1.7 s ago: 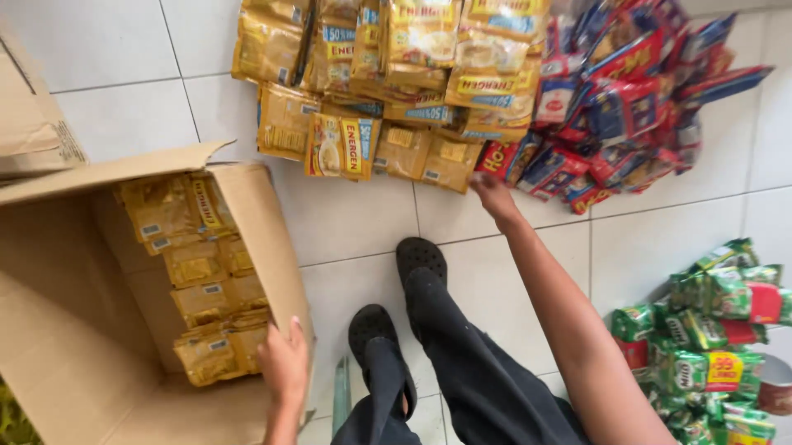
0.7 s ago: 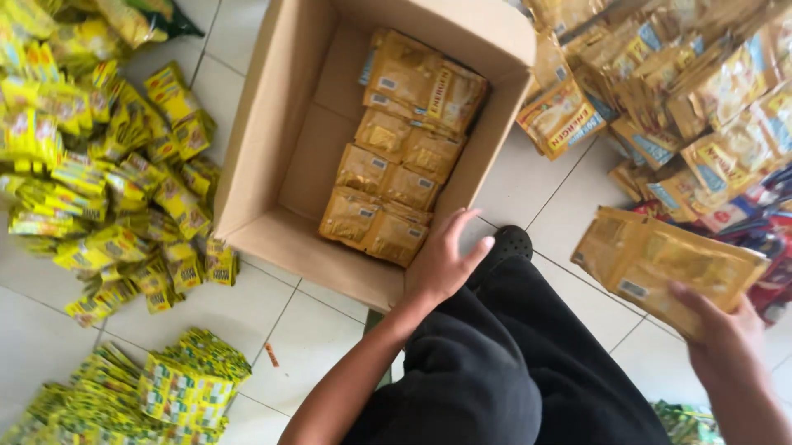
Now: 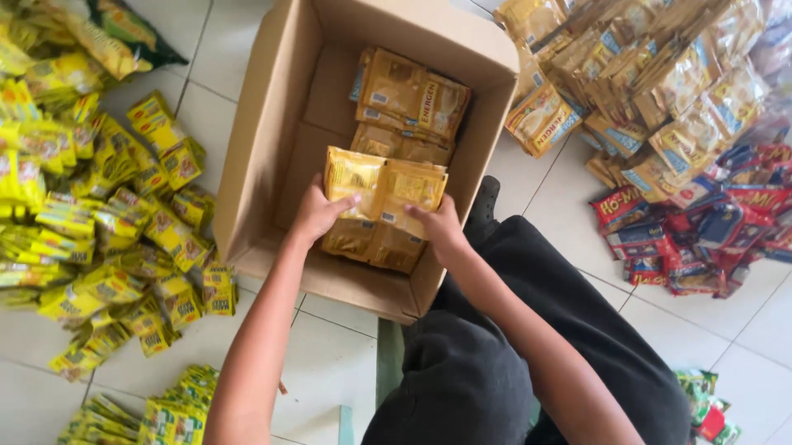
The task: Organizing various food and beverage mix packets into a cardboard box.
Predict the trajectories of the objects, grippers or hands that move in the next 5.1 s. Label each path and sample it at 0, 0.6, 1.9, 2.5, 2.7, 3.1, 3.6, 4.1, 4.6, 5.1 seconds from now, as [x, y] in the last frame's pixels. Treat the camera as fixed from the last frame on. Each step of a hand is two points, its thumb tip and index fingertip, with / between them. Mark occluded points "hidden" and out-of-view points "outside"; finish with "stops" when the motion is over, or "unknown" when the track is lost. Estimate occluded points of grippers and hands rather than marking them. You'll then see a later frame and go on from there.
gold Energen sachet bundle with barcode backs: [385, 192] [369, 176] [379, 206] stops
yellow Energen sachet bundle: [678, 53] [678, 53] [678, 53] [697, 60] [712, 63] [712, 96] [747, 244] [568, 425] [404, 335] [368, 273]
left hand: [358, 197]/[347, 177] [337, 194]/[331, 163] [605, 146]/[578, 140] [684, 82]/[651, 88] [694, 78]/[666, 72] [725, 89]/[700, 75] outside/[772, 236] [500, 404]/[499, 351] [342, 346]/[338, 297] [339, 256]/[329, 226]
right hand: [405, 205]/[409, 193] [391, 208]/[401, 171] [528, 345]/[521, 332] [551, 332]/[538, 322] [619, 267]/[601, 256] [680, 203]/[646, 188] [782, 261]/[704, 225] outside/[606, 414] [470, 326]/[459, 299] [404, 283]/[407, 277]

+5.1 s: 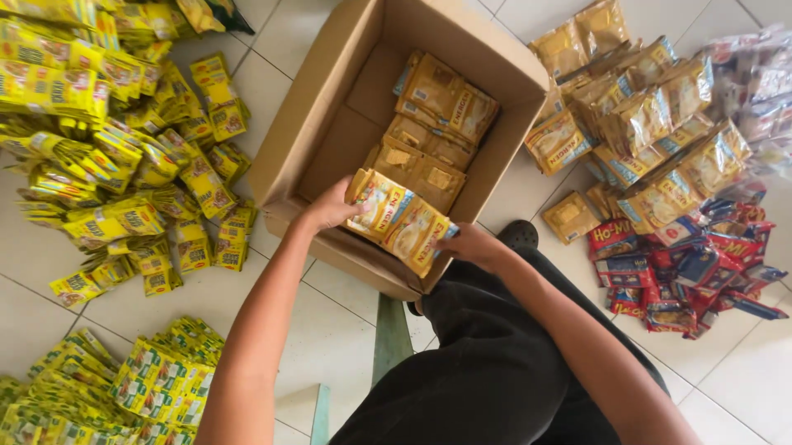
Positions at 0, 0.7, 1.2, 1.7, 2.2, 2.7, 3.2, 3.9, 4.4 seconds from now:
yellow Energen sachet bundle: [398, 222] [383, 237] [368, 239] stops
yellow Energen sachet bundle: [662, 105] [662, 105] [662, 105] [662, 105] [633, 117] [672, 118] [626, 190] [395, 231] [389, 208]
left hand: [370, 206]/[363, 178] [365, 206]/[360, 192] [421, 180]/[410, 148] [614, 171]/[604, 158] [622, 132]/[592, 131] [696, 105]/[674, 100] [621, 168]/[603, 157] [359, 217]/[352, 199] [352, 191]/[339, 163]
right hand: [433, 235]/[433, 234] [523, 244]/[525, 226] [577, 234]/[583, 214] [649, 240]/[634, 224] [698, 243]/[660, 217] [680, 233]/[642, 214] [720, 224]/[673, 185] [420, 252]/[430, 240] [483, 272]/[483, 255]

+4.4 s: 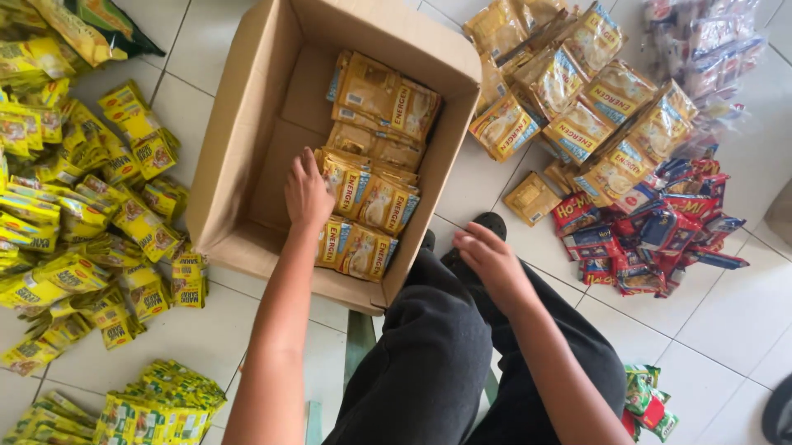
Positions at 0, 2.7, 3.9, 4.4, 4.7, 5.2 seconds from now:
yellow Energen sachet bundle: [368, 194] [373, 215] stops
yellow Energen sachet bundle: [572, 59] [572, 59] [572, 59] [572, 59] [534, 102] [548, 72]

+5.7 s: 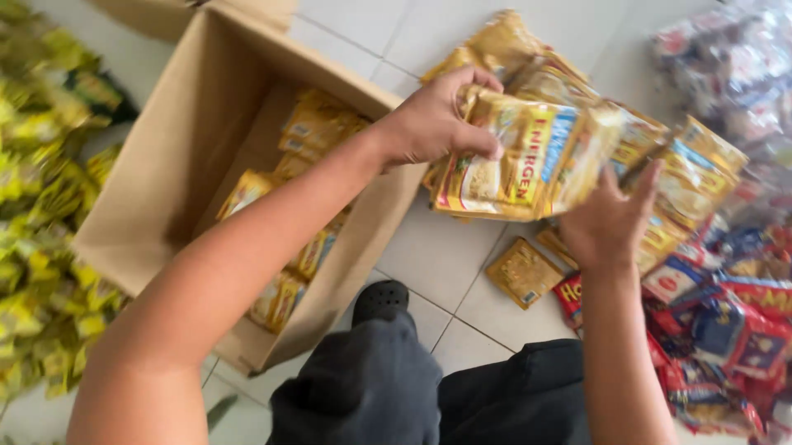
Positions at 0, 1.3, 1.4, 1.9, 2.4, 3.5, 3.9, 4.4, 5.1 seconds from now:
yellow Energen sachet bundle: [526, 157] [332, 205] [325, 192] [338, 193] [288, 151] stops
yellow Energen sachet bundle: [687, 185] [687, 185] [687, 185] [687, 185] [687, 185] [665, 202] [683, 198] [659, 207] [566, 217]
left hand: [490, 144]/[493, 99] [335, 184]/[311, 143] [360, 193]/[357, 168] [383, 191]/[380, 163] [590, 261]/[581, 255] [622, 218]/[618, 211] [629, 219]/[628, 204] [616, 218]/[615, 206] [456, 155]/[487, 155]
right hand: [650, 171]/[612, 147] [369, 222]/[375, 225] [369, 215]/[370, 217] [575, 255]/[558, 245] [647, 315]/[637, 310] [659, 316]/[647, 307] [664, 323]/[656, 310] [646, 308]/[635, 290] [733, 317]/[648, 220]

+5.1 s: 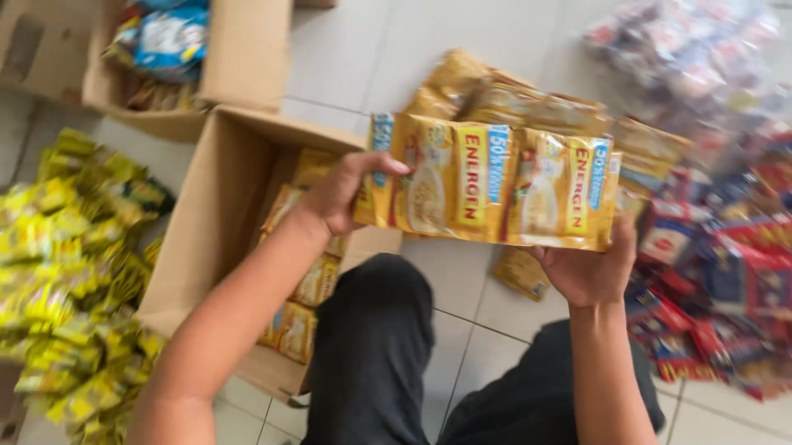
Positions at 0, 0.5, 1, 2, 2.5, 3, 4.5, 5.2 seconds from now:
yellow Energen sachet bundle: [493, 182] [267, 204] [320, 205] [320, 202] [315, 174] stops
thick yellow Energen sachet bundle: [563, 114] [563, 114] [563, 114] [563, 114] [563, 114] [563, 114] [548, 139] [574, 78]
left hand: [394, 165]/[424, 160] [212, 205]/[235, 194] [289, 193]/[298, 195] [325, 216]/[292, 172] [364, 161]/[343, 122] [527, 178]/[508, 183] [534, 168]/[539, 171] [565, 80]/[554, 87]
right hand: [654, 212]/[564, 164] [306, 201]/[313, 202] [282, 213]/[280, 202] [345, 243]/[336, 213] [567, 200]/[564, 186] [620, 213]/[609, 205] [618, 212]/[606, 206] [635, 209]/[615, 200]

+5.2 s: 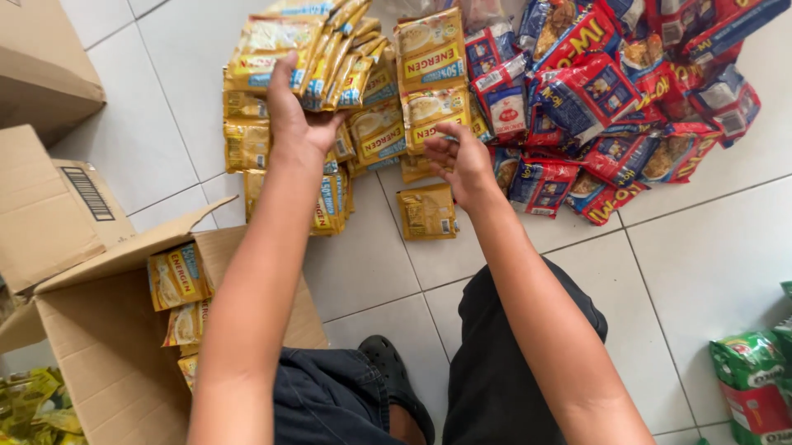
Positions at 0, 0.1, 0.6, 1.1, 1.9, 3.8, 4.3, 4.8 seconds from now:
thick yellow Energen sachet bundle: [307, 49] [292, 39] [322, 80] [339, 111] [317, 76] [270, 287] outside outside
left hand: [293, 59]/[307, 64] [272, 47]/[292, 45] [311, 124]/[318, 105] [337, 142]/[348, 129] [305, 97]/[313, 94] outside/[184, 383] outside outside
right hand: [457, 123]/[441, 124] [442, 125]/[422, 128] [440, 128]/[420, 128] [485, 124]/[463, 123] [416, 141]/[393, 151] [347, 208]/[336, 188] outside [208, 431]/[163, 430]

